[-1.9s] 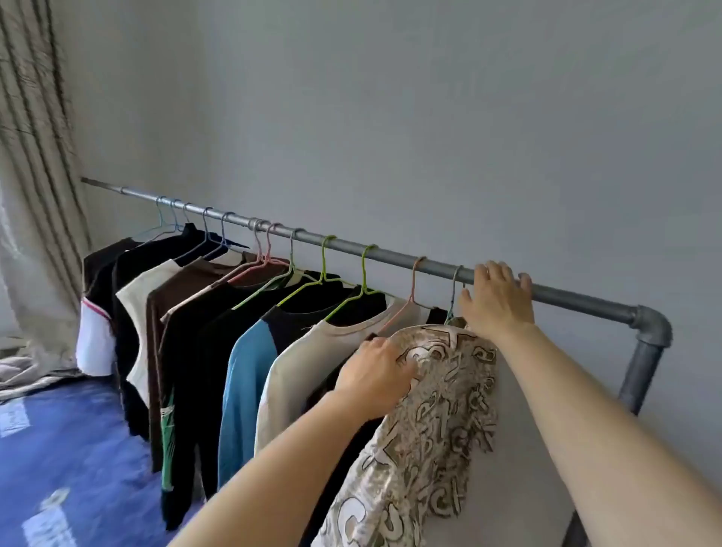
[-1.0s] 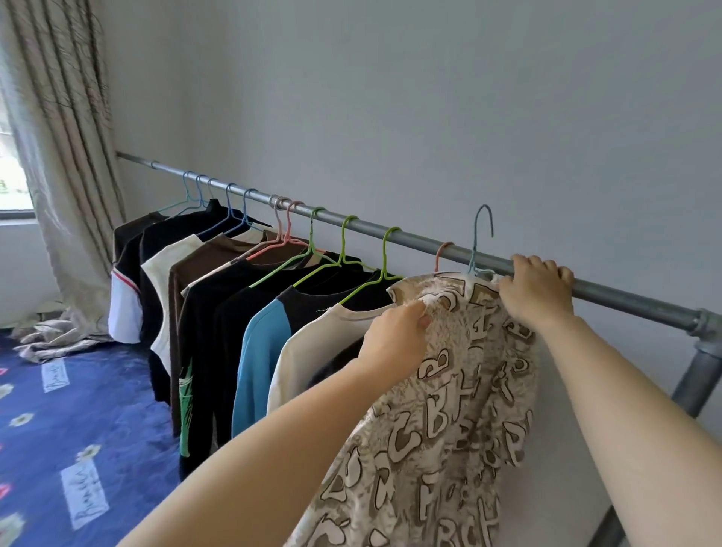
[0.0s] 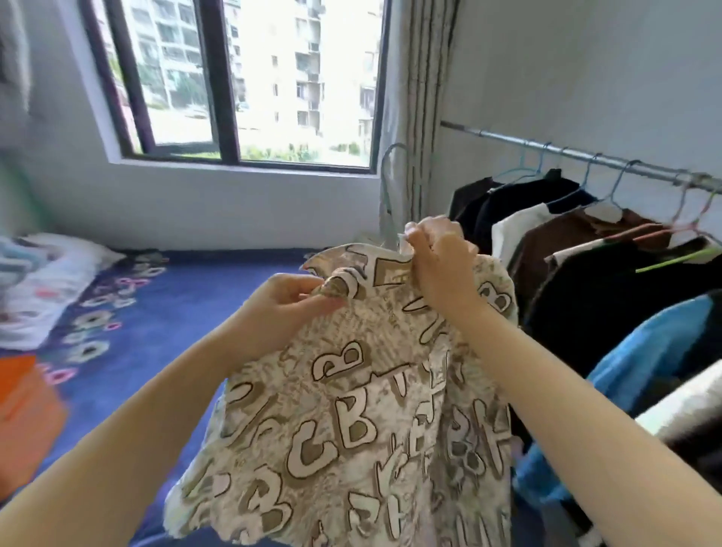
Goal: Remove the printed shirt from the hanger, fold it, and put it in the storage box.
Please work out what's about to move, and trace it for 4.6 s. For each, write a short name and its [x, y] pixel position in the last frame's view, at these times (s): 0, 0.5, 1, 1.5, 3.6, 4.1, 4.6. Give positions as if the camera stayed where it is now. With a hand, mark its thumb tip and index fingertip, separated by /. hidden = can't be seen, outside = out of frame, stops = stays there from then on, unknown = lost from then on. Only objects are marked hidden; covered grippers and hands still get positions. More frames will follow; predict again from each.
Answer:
beige letter-print shirt: [367, 406] [225, 348] [230, 269] [194, 294] [189, 226] [161, 233] [179, 281]
teal wire hanger: [391, 220] [256, 199] [236, 194] [252, 300] [357, 360] stops
left hand: [353, 293]/[330, 314] [260, 276]/[237, 286] [187, 222]/[182, 219] [141, 257]/[122, 268] [181, 241]/[179, 243] [73, 173]/[94, 182] [105, 227]/[119, 229]
right hand: [408, 221]/[413, 250] [213, 222]/[221, 224] [200, 183]/[223, 202] [246, 240]/[238, 251] [183, 157]/[182, 157] [229, 200]/[224, 195] [253, 246]/[257, 237]

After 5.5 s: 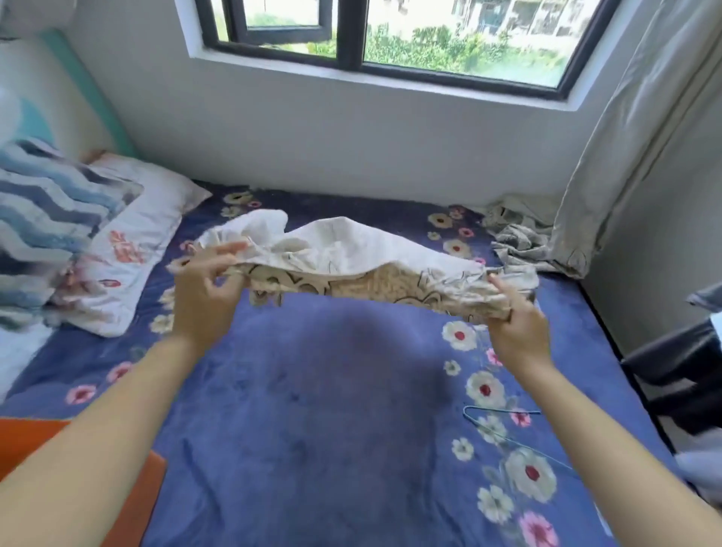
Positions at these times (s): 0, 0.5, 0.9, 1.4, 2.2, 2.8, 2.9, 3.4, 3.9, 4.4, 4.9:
beige letter-print shirt: [361, 268] [326, 412] [329, 439] [322, 438] [325, 429] [318, 417] [314, 422] [318, 437] [330, 447] [327, 437] [332, 422]
left hand: [238, 270]/[260, 269] [230, 523]/[234, 515] outside [420, 537]/[415, 514] [421, 475]/[415, 481] [347, 461]/[342, 473] [343, 467]/[342, 480] [355, 510]/[351, 512] outside [355, 463]/[355, 474] [347, 363]/[338, 362]
right hand: [496, 307]/[489, 274] [425, 530]/[427, 479] outside [450, 466]/[456, 467] [451, 412]/[451, 422] [340, 368]/[340, 359] [343, 379]/[342, 368] [441, 436]/[480, 444] [483, 499]/[508, 494] [377, 413]/[379, 397] [373, 333]/[375, 327]

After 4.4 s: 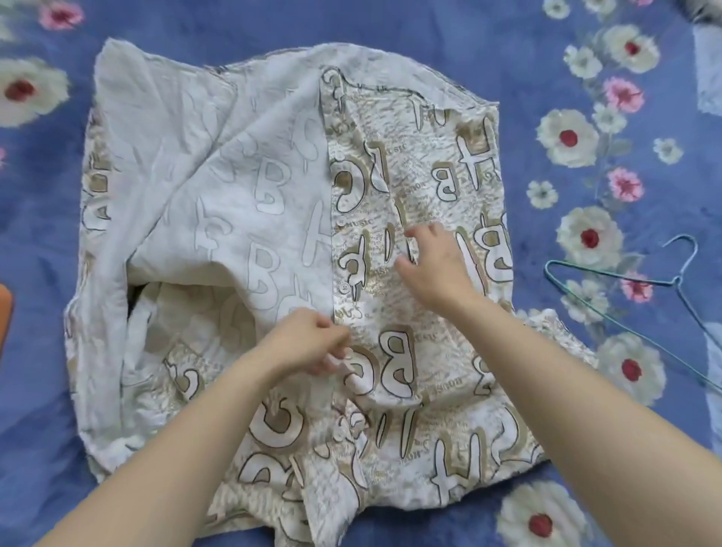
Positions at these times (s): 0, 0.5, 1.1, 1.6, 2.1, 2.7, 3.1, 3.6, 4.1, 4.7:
beige letter-print shirt: [305, 282] [320, 256] [350, 227] [346, 244] [332, 264] [316, 290] [327, 303] [356, 332] [354, 322] [314, 306]
left hand: [351, 329]/[349, 344] [353, 158]/[337, 155] [341, 42]/[339, 47] [376, 108]/[351, 59] [371, 314]/[360, 273] [350, 505]/[376, 459] [412, 486]/[413, 449] [467, 428]/[471, 377] [461, 362]/[434, 335] [392, 420]/[405, 351]
right hand: [399, 252]/[407, 225] [411, 105]/[414, 97] [516, 74]/[522, 72] [455, 139]/[476, 108] [489, 305]/[504, 278] [543, 399]/[560, 398] [566, 410]/[562, 408] [631, 437]/[625, 438] [471, 465]/[468, 430] [424, 398]/[445, 352]

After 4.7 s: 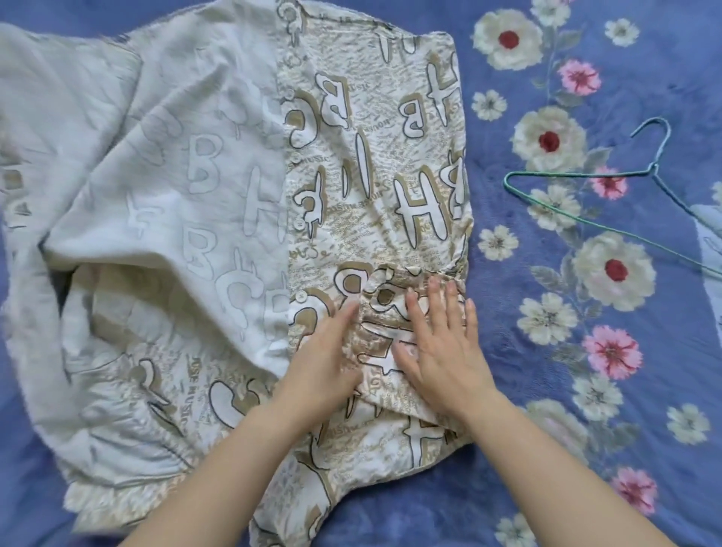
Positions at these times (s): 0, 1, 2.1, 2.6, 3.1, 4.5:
beige letter-print shirt: [259, 265] [184, 254] [252, 244] [263, 264] [272, 267] [274, 301]
left hand: [362, 367]/[363, 293] [14, 341]/outside [129, 449]/[128, 438] [106, 392]/[100, 402] [159, 382]/[174, 387] [201, 441]/[179, 510]
right hand: [398, 342]/[414, 292] [128, 305]/[128, 254] [261, 289]/[251, 281] [283, 338]/[302, 342] [248, 407]/[270, 412] [343, 407]/[363, 450]

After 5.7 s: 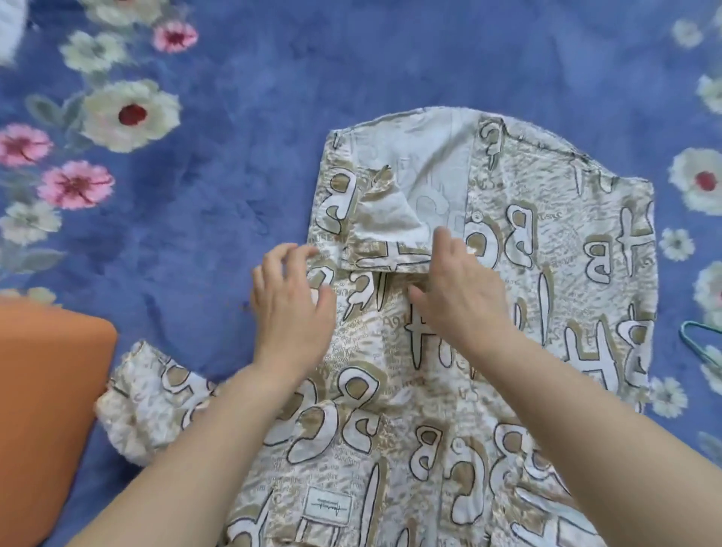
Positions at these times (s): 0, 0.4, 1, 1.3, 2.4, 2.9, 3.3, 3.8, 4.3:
beige letter-print shirt: [451, 383] [457, 320] [429, 300] [433, 303] [420, 380] [414, 388] [415, 406] [439, 392] [440, 411]
left hand: [320, 286]/[313, 255] [375, 172]/[383, 143] [305, 101]/[303, 84] [353, 182]/[351, 150] [202, 421]/[180, 404] [113, 466]/[146, 455] [148, 475]/[139, 519] [289, 498]/[295, 432] outside/[364, 506]
right hand: [415, 278]/[436, 233] [511, 192]/[512, 208] [480, 143]/[472, 142] [435, 195]/[445, 154] [259, 466]/[273, 390] [254, 467]/[270, 390] [250, 474]/[255, 410] [385, 501]/[401, 437] outside/[515, 531]

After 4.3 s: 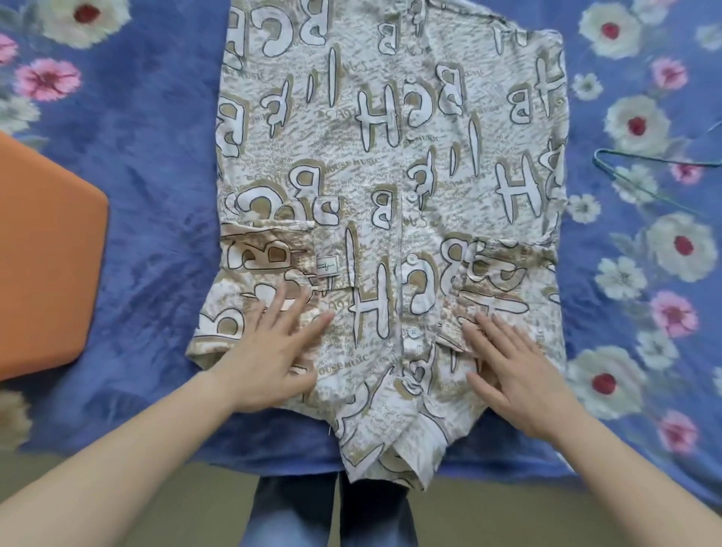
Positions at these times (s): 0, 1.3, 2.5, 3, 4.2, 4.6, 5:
beige letter-print shirt: [389, 226] [413, 229] [396, 221] [399, 213] [405, 200] [319, 187] [302, 213]
left hand: [316, 369]/[336, 305] [344, 223]/[331, 252] [310, 164]/[288, 139] [372, 224]/[354, 192] [391, 187]/[388, 182] [220, 197]/[267, 205] [238, 241]/[251, 232]
right hand: [468, 373]/[464, 320] [543, 259]/[554, 253] [488, 169]/[496, 138] [433, 251]/[446, 214] [510, 177]/[515, 187] [214, 215]/[230, 166] [332, 193]/[338, 161]

